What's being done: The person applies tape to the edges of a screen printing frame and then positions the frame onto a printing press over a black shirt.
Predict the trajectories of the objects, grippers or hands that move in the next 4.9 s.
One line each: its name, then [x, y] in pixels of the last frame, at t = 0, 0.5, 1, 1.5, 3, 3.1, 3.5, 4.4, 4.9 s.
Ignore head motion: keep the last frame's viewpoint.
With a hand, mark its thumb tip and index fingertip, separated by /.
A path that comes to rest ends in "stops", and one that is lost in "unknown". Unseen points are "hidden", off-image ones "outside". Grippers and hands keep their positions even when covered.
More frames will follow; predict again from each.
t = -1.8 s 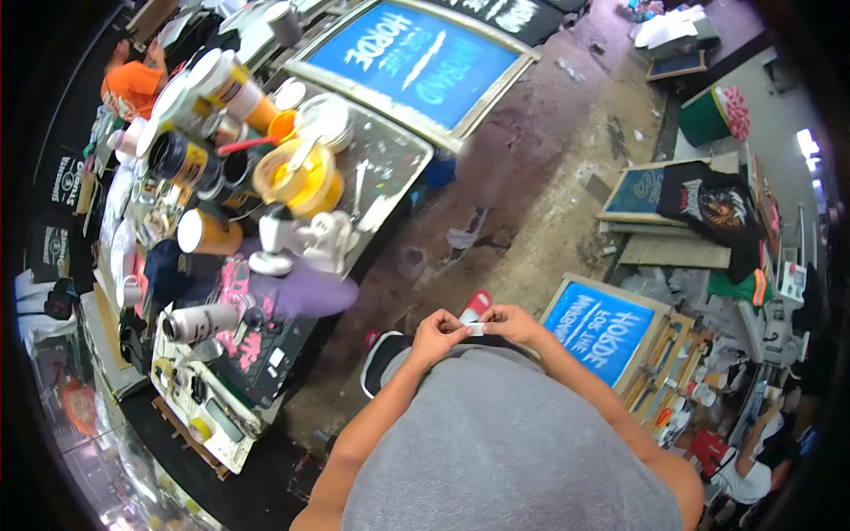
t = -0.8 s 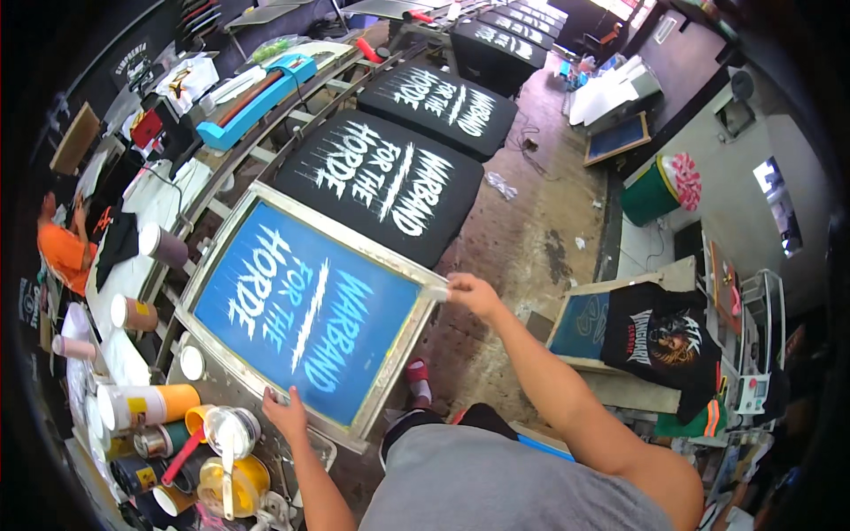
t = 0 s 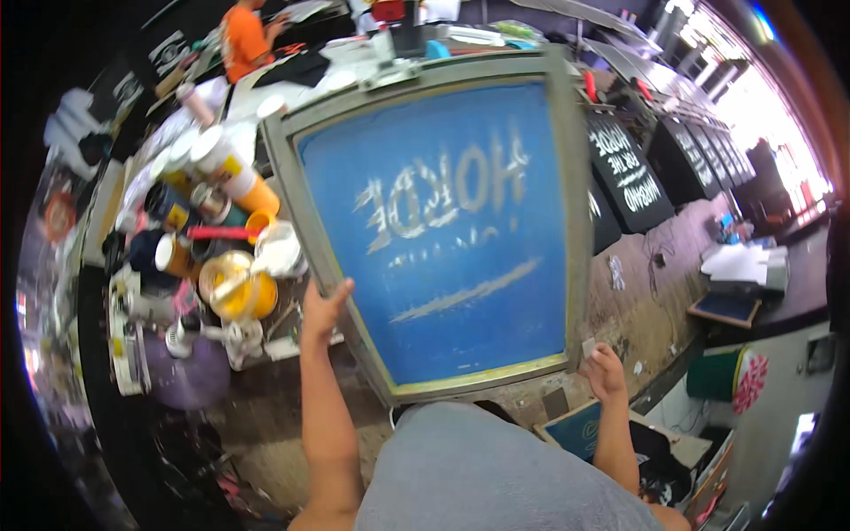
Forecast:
wooden screen printing frame with blue mesh: [432, 232] [505, 369] [451, 396] [428, 417] [425, 410] stops
small white taped card: [588, 348] [550, 415] [453, 383] [396, 429] [386, 417] stops
left hand: [348, 278]/[332, 264] [441, 386]/[437, 375] [428, 402]/[420, 385] [387, 437]/[381, 416] [378, 415]/[379, 414] stops
right hand: [596, 352]/[594, 345] [561, 412]/[559, 408] [460, 384]/[460, 380] [404, 428]/[405, 425] [396, 416]/[397, 411] stops

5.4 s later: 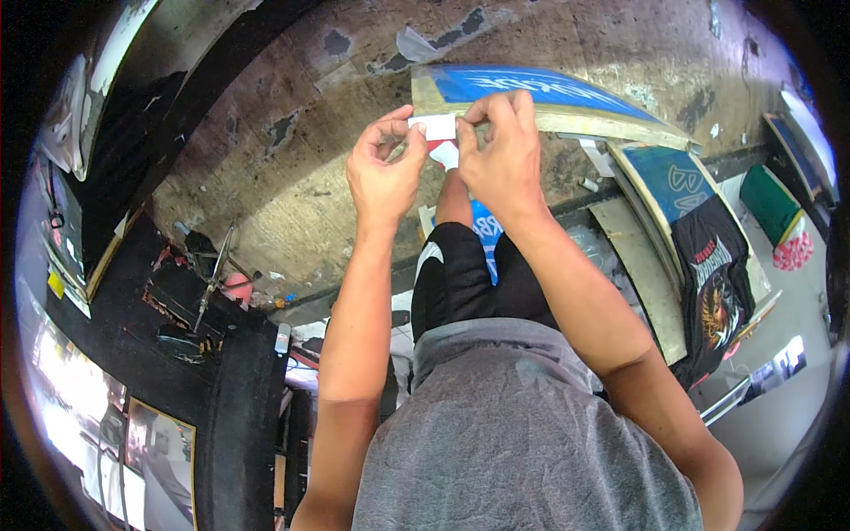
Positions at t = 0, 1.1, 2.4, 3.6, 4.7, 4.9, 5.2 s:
wooden screen printing frame with blue mesh: [551, 96] [550, 95] [455, 94] [508, 110] [202, 206] [186, 218] [181, 215]
small white taped card: [433, 127] [432, 119] [420, 122] [427, 119] [143, 277] [136, 277] [138, 267]
left hand: [417, 123]/[413, 123] [420, 114]/[412, 116] [432, 94]/[424, 92] [400, 177]/[390, 173] [407, 279]/[406, 277] [376, 298]/[375, 296] [304, 309]/[304, 307]
right hand: [463, 126]/[476, 109] [457, 125]/[474, 82] [458, 109]/[459, 89] [583, 137]/[571, 76] [203, 181]/[185, 178] [185, 200]/[169, 197] [188, 203]/[172, 196]

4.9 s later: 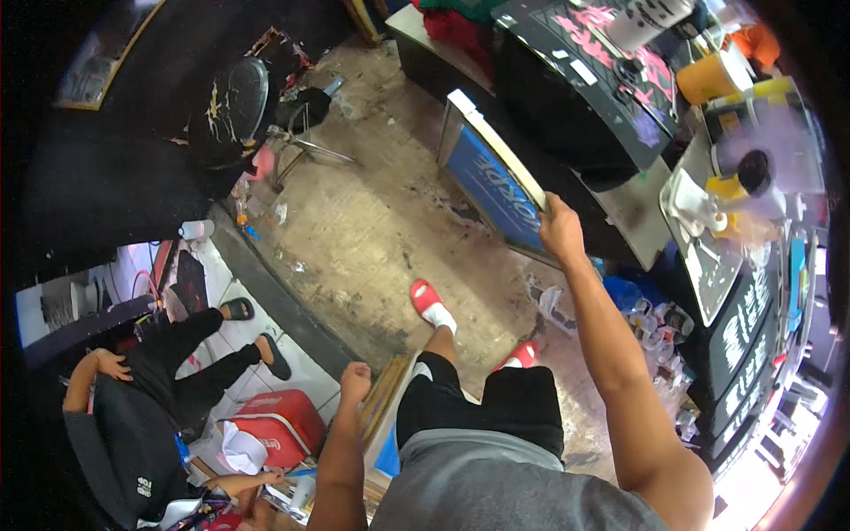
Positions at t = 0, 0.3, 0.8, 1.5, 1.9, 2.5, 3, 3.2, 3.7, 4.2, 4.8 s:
wooden screen printing frame with blue mesh: [498, 186] [490, 171] [492, 154] [499, 171] [500, 153] [496, 155] [498, 153] [497, 151] [502, 154] [503, 138] [496, 141]
small white taped card: [461, 102] [446, 93] [445, 94] [438, 120] [449, 95] [447, 98] [447, 97] [448, 96] [445, 99] [437, 108] [435, 108]
left hand: [366, 365]/[364, 362] [346, 302]/[344, 299] [448, 109]/[454, 99] [433, 89]/[459, 68] [440, 110]/[457, 102] [436, 112]/[453, 101] [437, 111]/[452, 99] [439, 109]/[455, 97] [435, 110]/[452, 97] [424, 115]/[444, 104] [421, 115]/[441, 101]
right hand: [543, 211]/[546, 192] [528, 203]/[533, 184] [522, 217]/[531, 195] [524, 216]/[533, 198] [523, 216]/[535, 202] [520, 217]/[534, 203] [521, 215]/[534, 201] [521, 214]/[534, 200] [521, 215]/[534, 201] [538, 191]/[550, 168] [452, 129]/[460, 122]

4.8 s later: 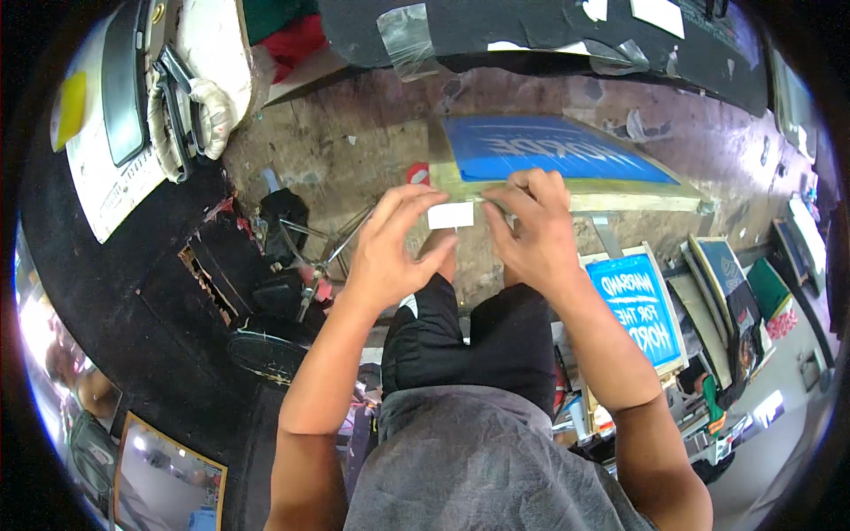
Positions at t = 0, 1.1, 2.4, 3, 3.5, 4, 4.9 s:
wooden screen printing frame with blue mesh: [545, 154] [534, 149] [491, 157] [506, 154] [538, 148] [557, 151] [568, 154]
small white taped card: [450, 215] [453, 225] [476, 223] [474, 213] [457, 211] [450, 209] [447, 212]
left hand: [445, 233]/[442, 196] [447, 238]/[447, 210] [453, 253]/[439, 212] [446, 242]/[429, 197] [445, 224]/[451, 193] [438, 223]/[446, 191] [438, 223]/[445, 193]
right hand: [493, 208]/[493, 192] [487, 228]/[480, 200] [502, 225]/[497, 201] [499, 218]/[494, 191] [490, 217]/[484, 189] [491, 206]/[489, 188] [493, 233]/[478, 209]

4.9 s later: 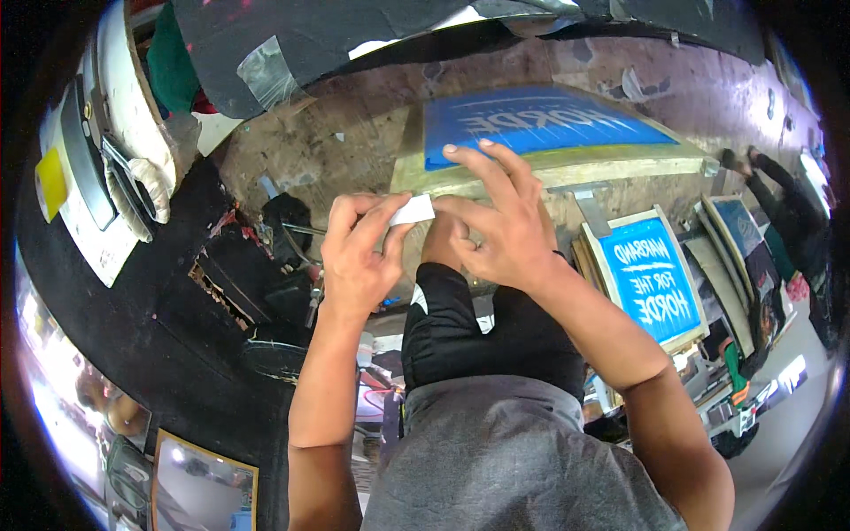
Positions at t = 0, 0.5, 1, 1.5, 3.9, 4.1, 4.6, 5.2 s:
wooden screen printing frame with blue mesh: [538, 129] [539, 132] [539, 131] [513, 125] [520, 130] [528, 142] [507, 164] [548, 190]
strip of clear tape: [268, 73] [268, 73] [268, 73] [268, 73] [369, 116] [429, 213] [453, 282] [559, 318]
left hand: [407, 222]/[406, 192] [397, 218]/[402, 188] [398, 215]/[399, 182] [407, 218]/[398, 179] [354, 119]/[350, 112] [408, 192]/[399, 186] [435, 258]/[425, 244] [525, 319]/[528, 302]
right hand: [466, 225]/[444, 203] [477, 224]/[440, 201] [476, 218]/[441, 195] [477, 209]/[457, 174] [465, 167]/[454, 137] [469, 195]/[466, 179] [475, 265]/[463, 242] [587, 201]/[495, 186]

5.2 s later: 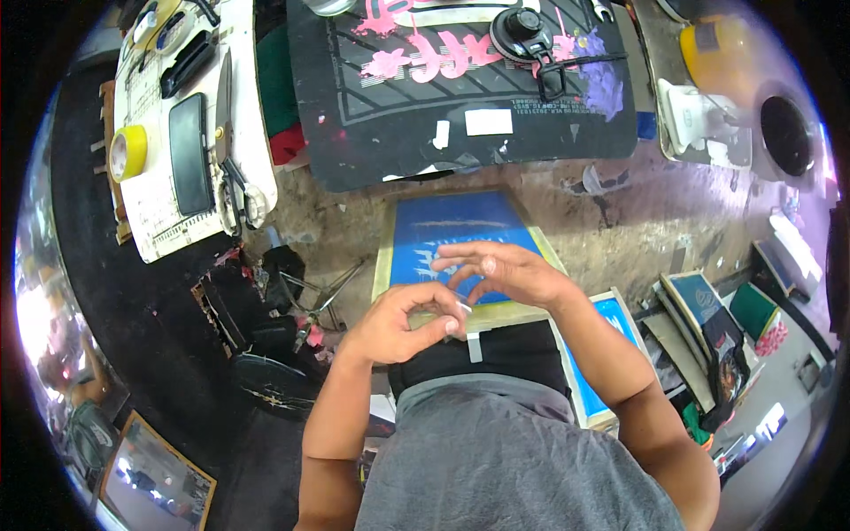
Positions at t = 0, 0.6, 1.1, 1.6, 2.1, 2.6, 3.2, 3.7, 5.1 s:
strip of clear tape: [464, 307] [459, 331] [461, 334] [462, 288] [489, 151] [484, 120] [483, 121] [540, 257] [575, 258]
small white card: [489, 122] [489, 122] [489, 122] [489, 122] [489, 122] [489, 122] [489, 121] [543, 260] [584, 263]
left hand: [453, 321]/[456, 312] [452, 354]/[456, 342] [452, 364]/[455, 350] [436, 317]/[436, 304] [452, 163]/[442, 147] [462, 117]/[427, 94] [460, 112]/[432, 93] [518, 261]/[510, 258] [575, 264]/[565, 253]
right hand: [484, 255]/[443, 249] [471, 311]/[442, 290] [462, 324]/[431, 299] [483, 279]/[483, 266] [533, 144]/[548, 139] [524, 113]/[545, 115] [522, 115]/[543, 119] [579, 253]/[593, 246] [595, 255]/[595, 244]

